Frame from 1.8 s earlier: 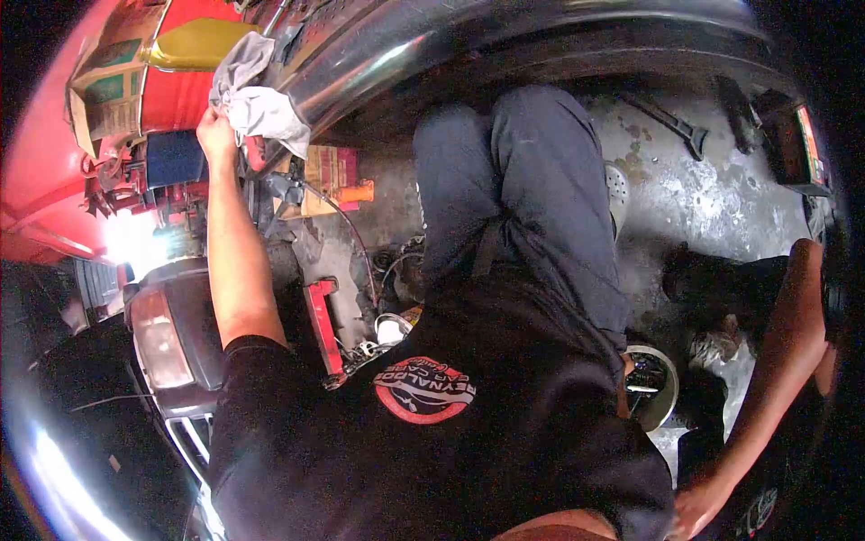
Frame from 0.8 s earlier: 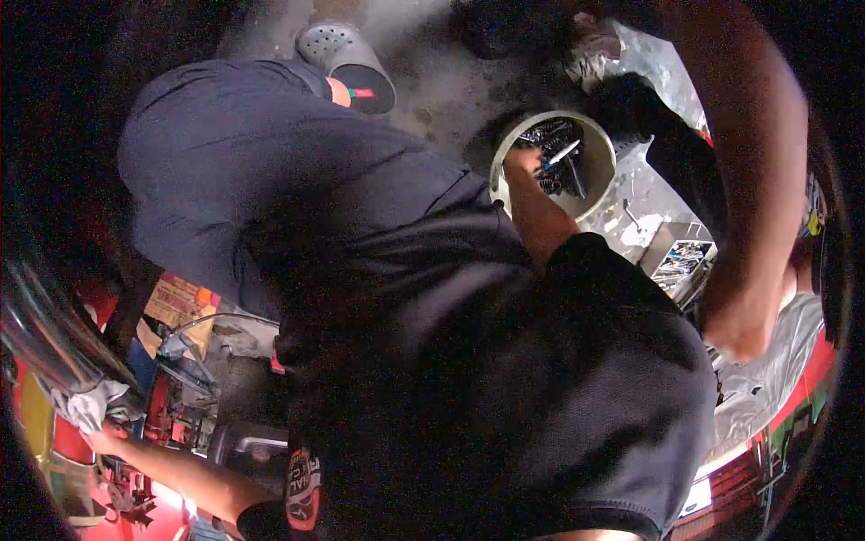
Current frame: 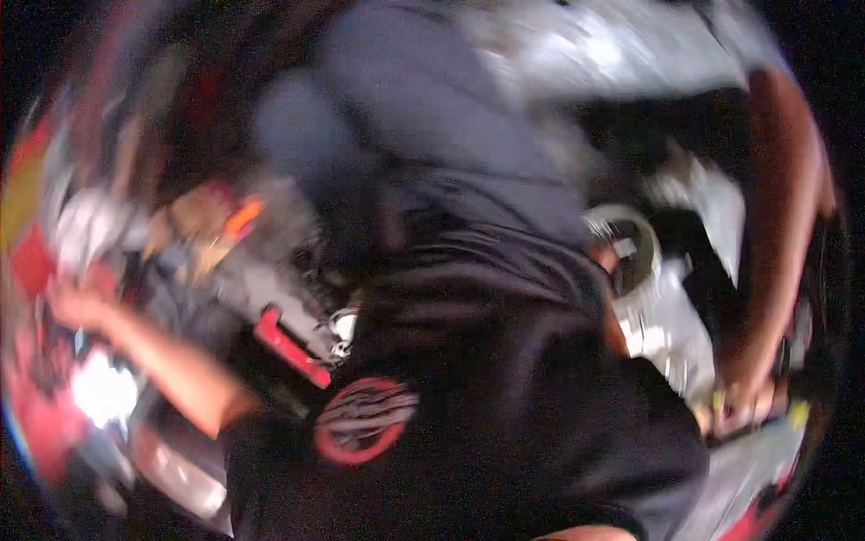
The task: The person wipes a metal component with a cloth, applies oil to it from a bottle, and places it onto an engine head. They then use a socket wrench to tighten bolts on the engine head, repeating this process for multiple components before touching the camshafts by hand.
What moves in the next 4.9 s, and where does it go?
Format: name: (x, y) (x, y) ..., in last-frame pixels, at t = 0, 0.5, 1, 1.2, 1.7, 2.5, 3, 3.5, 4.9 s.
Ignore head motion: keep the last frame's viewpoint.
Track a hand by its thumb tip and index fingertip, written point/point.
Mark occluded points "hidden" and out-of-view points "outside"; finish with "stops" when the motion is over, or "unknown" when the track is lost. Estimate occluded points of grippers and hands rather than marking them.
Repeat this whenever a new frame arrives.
metal air spray gun with hose: (174, 258) (174, 258) (204, 239) (216, 232) (190, 273) (196, 287) (220, 267) (238, 333) (268, 339)
small silver camshaft bearing cap: hidden hidden hidden hidden hidden hidden hidden (127, 350) (155, 291)
left hand: (68, 274)/(57, 269) (215, 267)/(209, 283) (245, 238)/(249, 242) (216, 241)/(227, 239) (193, 286)/(201, 284) (184, 294)/(187, 290) (207, 303)/(202, 297) (225, 386)/(209, 392) (262, 417)/(251, 401)
right hand: (619, 221)/(623, 223) (784, 112)/(791, 114) (751, 143)/(759, 145) (741, 155)/(750, 156) (744, 144)/(753, 144) (703, 116)/(714, 111) (565, 68)/(575, 49) (111, 352)/(127, 352) (146, 294)/(151, 297)

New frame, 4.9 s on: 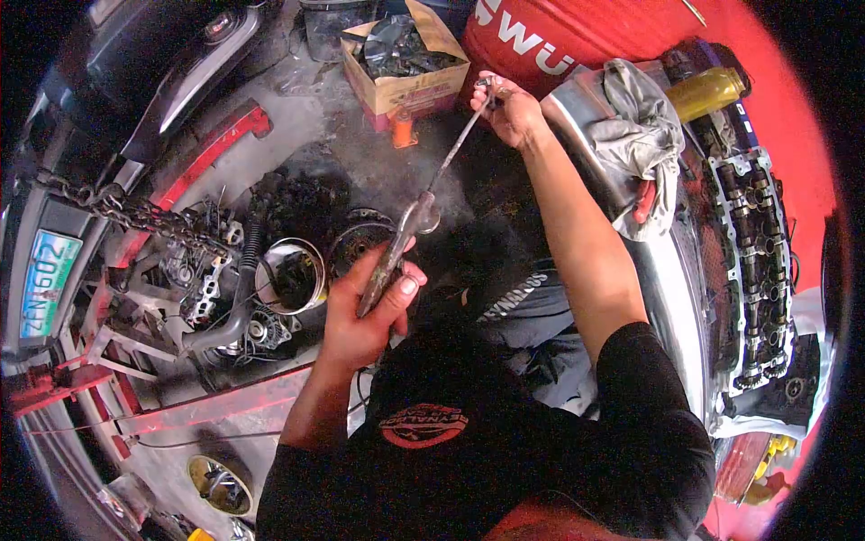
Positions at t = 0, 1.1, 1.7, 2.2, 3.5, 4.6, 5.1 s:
grey-white cloth rag: (638, 133) (638, 133) (638, 133) (638, 133) (659, 142) (648, 144) (638, 135)
metal air spray gun with hose: (404, 233) (386, 221) (388, 225) (371, 96) hidden hidden hidden
small silver camshaft bearing cap: (488, 89) (487, 96) (488, 101) (546, 142) (729, 211) hidden (727, 261)
left hand: (411, 274)/(409, 241) (385, 270)/(383, 240) (385, 271)/(385, 239) (388, 91)/(368, 94) (690, 109)/(671, 104) (680, 134)/(662, 108) (657, 113)/(646, 102)
right hand: (494, 78)/(482, 76) (492, 85)/(483, 81) (495, 87)/(484, 85) (564, 130)/(530, 116) (728, 228)/(744, 197) (726, 245)/(738, 218) (720, 273)/(736, 255)

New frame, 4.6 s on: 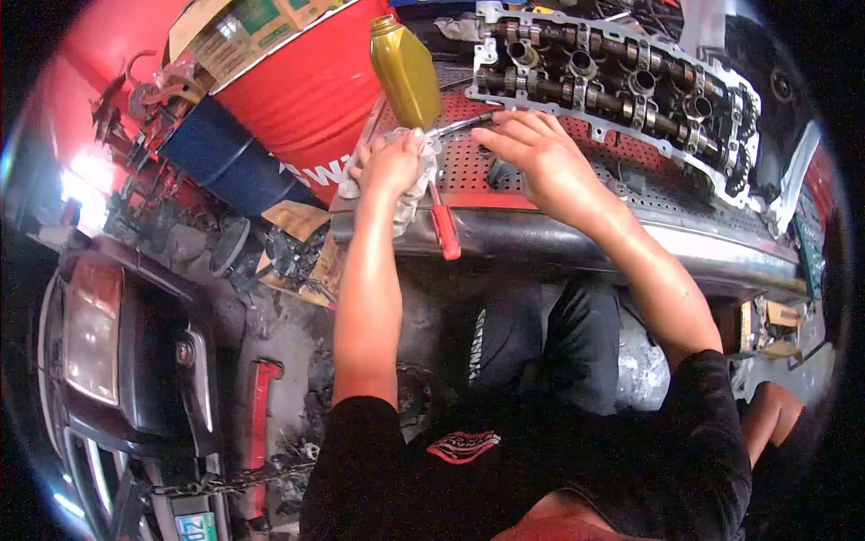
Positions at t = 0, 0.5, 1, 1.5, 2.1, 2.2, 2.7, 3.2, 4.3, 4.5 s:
small silver camshaft bearing cap: hidden (554, 154) (565, 148) (562, 148) (578, 145) (579, 146) (586, 150) stops
yellow plastic oil bottle: (406, 74) (406, 74) (415, 73) (398, 91) (376, 55) (376, 54) (379, 45) (391, 49) (431, 65) (430, 65)
left hand: (411, 134)/(391, 132) (394, 140)/(382, 145) (402, 33)/(378, 7) (386, 99)/(363, 103) (373, 88)/(344, 102) (373, 88)/(343, 104) (385, 92)/(356, 102) (398, 96)/(373, 102) (428, 27)/(407, 18) (422, 31)/(399, 9)
right hand: (514, 162)/(484, 134) (566, 169)/(551, 138) (569, 168)/(569, 132) (568, 166)/(568, 133) (586, 152)/(577, 137) (587, 151)/(578, 136) (595, 152)/(580, 139) (595, 154)/(582, 140) (595, 148)/(586, 165) (593, 142)/(576, 149)

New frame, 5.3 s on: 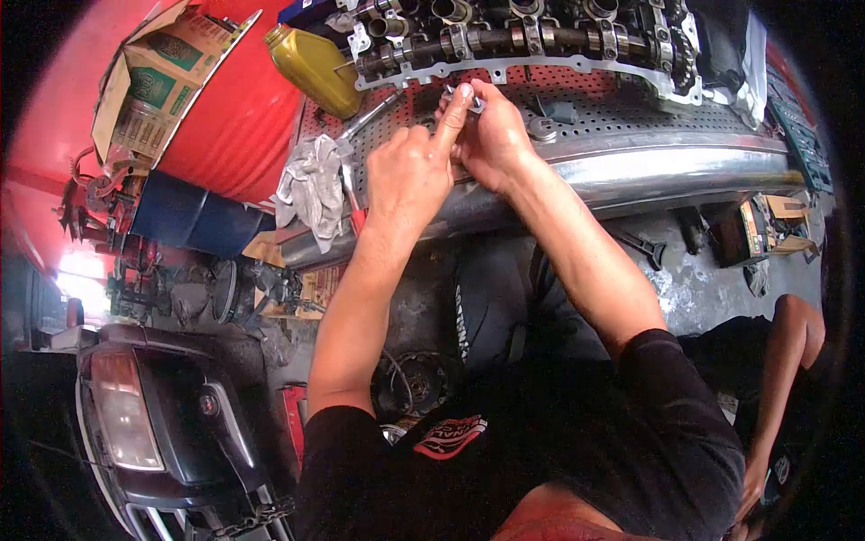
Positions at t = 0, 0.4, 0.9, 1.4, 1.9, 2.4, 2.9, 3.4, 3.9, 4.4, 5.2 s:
yellow plastic oil bottle: (315, 70) (315, 70) (315, 70) (315, 71) (276, 85) (252, 62) (261, 55) (240, 67) (264, 59) (311, 86) (288, 80)
left hand: (441, 151)/(469, 94) (443, 160)/(462, 101) (408, 146)/(426, 84) (303, 41)/(279, 48) (265, 113)/(256, 131) (263, 106)/(248, 117) (271, 98)/(257, 106) (258, 109)/(246, 118) (262, 101)/(248, 112) (284, 53)/(272, 60) (426, 161)/(452, 104)

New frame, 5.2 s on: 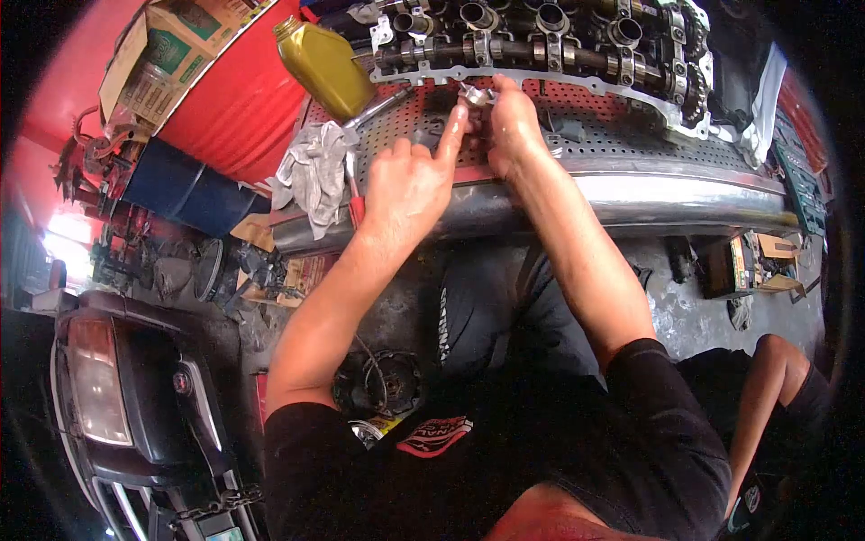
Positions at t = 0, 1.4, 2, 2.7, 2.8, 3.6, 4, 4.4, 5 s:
small silver camshaft bearing cap: (476, 96) hidden (402, 74) (372, 27) (378, 20) outside stops
left hand: (433, 160)/(468, 107) (435, 130)/(426, 111) (403, 86)/(385, 76) (376, 46)/(359, 32) (385, 34)/(367, 23) (423, 6)/(395, 12) outside outside outside
right hand: (496, 76)/(470, 93) (430, 81)/(447, 83) (393, 54)/(417, 59) (394, 16)/(380, 6) (402, 8)/outside outside outside outside outside

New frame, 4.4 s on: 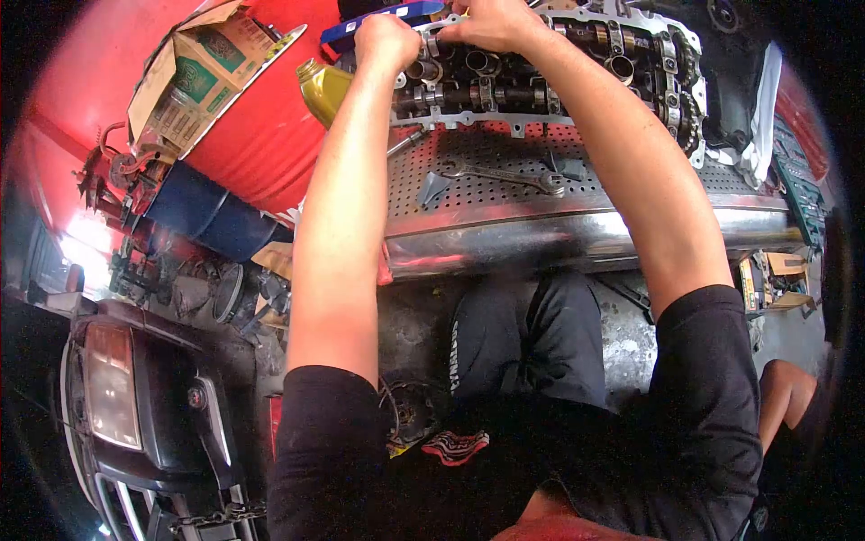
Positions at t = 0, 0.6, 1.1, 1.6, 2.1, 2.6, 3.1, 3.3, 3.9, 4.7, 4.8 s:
left hand: (422, 35)/(404, 34) (411, 28)/(390, 25) (412, 37)/(398, 37) (412, 28)/(394, 35) (424, 23)/(405, 39) (420, 30)/(403, 43) (420, 38)/(395, 53) (425, 42)/(399, 45) (395, 44)/(377, 63) (418, 47)/(399, 50) (419, 47)/(401, 48)
right hand: (448, 30)/(472, 16) (447, 30)/(468, 7) (429, 39)/(471, 10) (429, 39)/(472, 18) (433, 37)/(475, 20) (443, 38)/(474, 18) (435, 46)/(467, 15) (432, 35)/(460, 6) (686, 65)/(696, 77) (713, 94)/(715, 88) (670, 130)/(673, 123)

